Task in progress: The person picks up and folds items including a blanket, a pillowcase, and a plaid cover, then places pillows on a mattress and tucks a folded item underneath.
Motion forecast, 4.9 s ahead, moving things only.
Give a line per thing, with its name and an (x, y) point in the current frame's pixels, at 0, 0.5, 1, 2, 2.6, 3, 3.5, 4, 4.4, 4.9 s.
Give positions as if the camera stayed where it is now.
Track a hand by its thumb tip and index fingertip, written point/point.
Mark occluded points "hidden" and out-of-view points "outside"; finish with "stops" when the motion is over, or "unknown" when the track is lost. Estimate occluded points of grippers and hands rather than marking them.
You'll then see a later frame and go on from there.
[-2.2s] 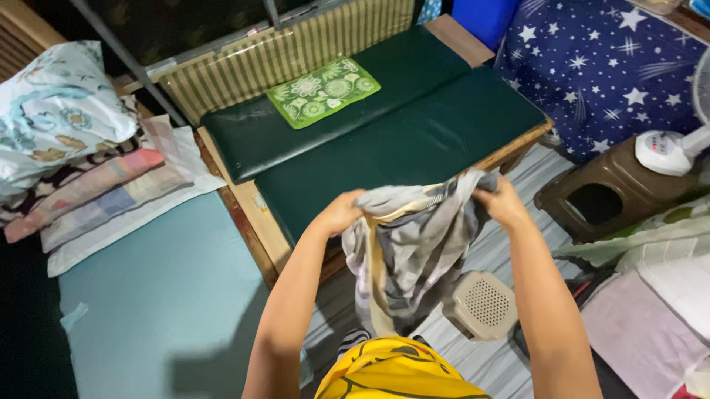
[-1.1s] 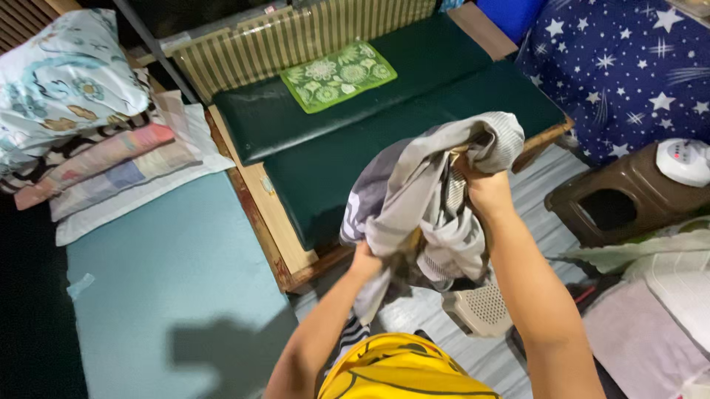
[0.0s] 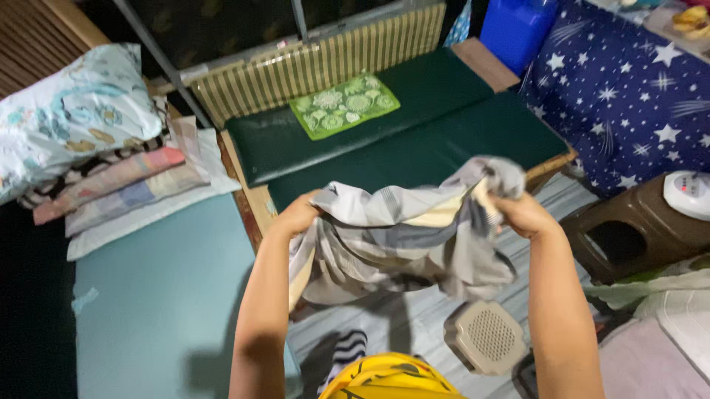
gray plaid cover: (402, 235) (364, 216) (376, 196) (386, 138) (365, 175) (362, 180) (366, 175) (359, 181) (355, 186) (352, 183)
left hand: (327, 204)/(333, 195) (276, 145)/(281, 140) (267, 147)/(274, 144) (311, 110)/(308, 104) (313, 191)/(303, 190) (321, 207)/(308, 198) (314, 184)/(311, 174) (329, 194)/(324, 175) (369, 192)/(363, 175) (368, 201)/(366, 191)
right hand: (486, 197)/(482, 188) (442, 180)/(432, 178) (435, 179)/(430, 178) (449, 115)/(445, 116) (423, 191)/(422, 192) (431, 187)/(437, 184) (421, 193)/(421, 193) (425, 190)/(424, 194) (414, 196)/(411, 199) (402, 191)/(408, 196)

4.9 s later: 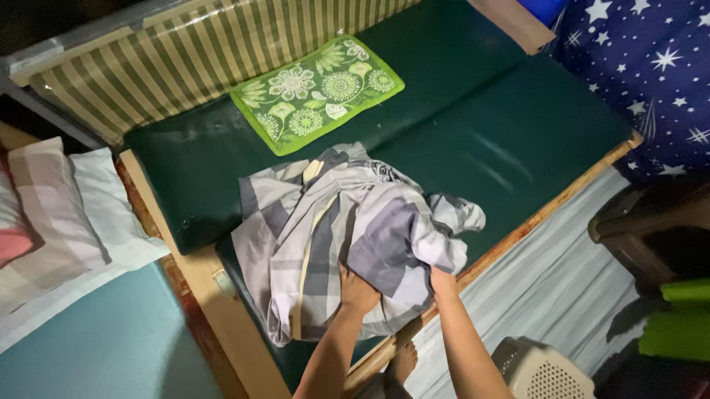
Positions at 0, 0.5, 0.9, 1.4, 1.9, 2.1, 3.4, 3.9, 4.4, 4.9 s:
gray plaid cover: (349, 242) (351, 244) (334, 249) (309, 242) (298, 250) (300, 251) (377, 263) (385, 277) (373, 272) (375, 265)
left hand: (383, 282)/(376, 259) (385, 292)/(376, 269) (385, 298)/(380, 280) (333, 315)/(344, 306) (325, 278)/(311, 249) (327, 284)/(314, 253) (347, 324)/(337, 295) (341, 313)/(345, 294) (333, 265)/(330, 260) (347, 251)/(335, 223)
right hand: (431, 251)/(438, 253) (443, 253)/(441, 249) (384, 253)/(384, 241) (337, 302)/(321, 290) (327, 293)/(326, 281) (326, 275)/(317, 251) (455, 345)/(426, 316) (451, 331)/(442, 314) (438, 313)/(436, 286) (427, 282)/(438, 284)

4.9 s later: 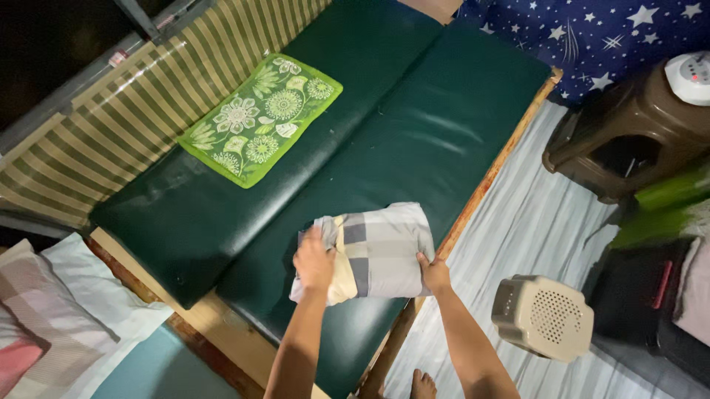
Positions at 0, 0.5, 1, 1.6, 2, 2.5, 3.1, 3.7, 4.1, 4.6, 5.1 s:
gray plaid cover: (366, 253) (361, 255) (359, 257) (358, 260) (360, 262) (360, 264) (371, 268) (348, 256) (321, 290) (201, 365) outside
left hand: (336, 249)/(316, 228) (376, 268)/(373, 244) (319, 233)/(304, 220) (306, 229)/(294, 225) (376, 252)/(371, 237) (348, 262)/(334, 241) (356, 266)/(317, 241) (312, 266)/(250, 228) (278, 311)/(200, 278) outside outside
right hand: (418, 251)/(428, 249) (373, 257)/(373, 237) (374, 252)/(378, 230) (385, 244)/(389, 224) (377, 251)/(380, 233) (379, 257)/(378, 238) (399, 256)/(418, 235) (399, 240)/(428, 202) (375, 263)/(399, 215) (256, 312)/(267, 243) outside/(127, 326)

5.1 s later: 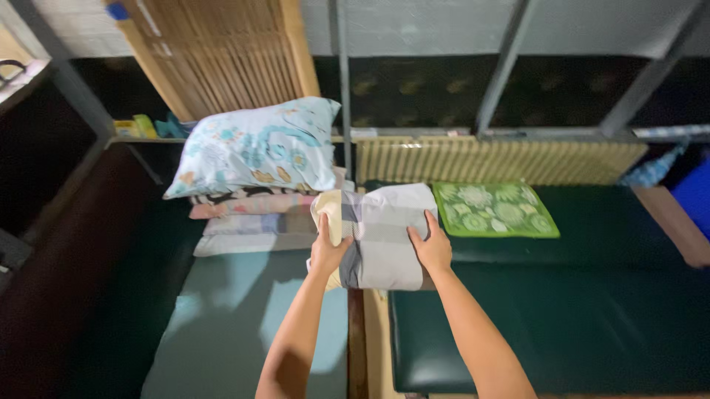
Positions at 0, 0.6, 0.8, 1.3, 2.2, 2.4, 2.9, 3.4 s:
gray plaid cover: (375, 237) (325, 191) (308, 170) (295, 136) (279, 128) (284, 134) (278, 129) (283, 134)
left hand: (351, 241)/(319, 214) (300, 195)/(272, 170) (281, 177)/(256, 150) (265, 140)/(244, 112) (295, 139)/(282, 125) (300, 158)/(287, 130) (280, 146)/(282, 130) (283, 158)/(288, 137)
right hand: (410, 231)/(427, 212) (357, 181)/(373, 162) (336, 159)/(352, 141) (325, 129)/(337, 114) (304, 136)/(310, 123) (306, 141)/(312, 129) (308, 133)/(326, 116) (312, 139)/(323, 124)

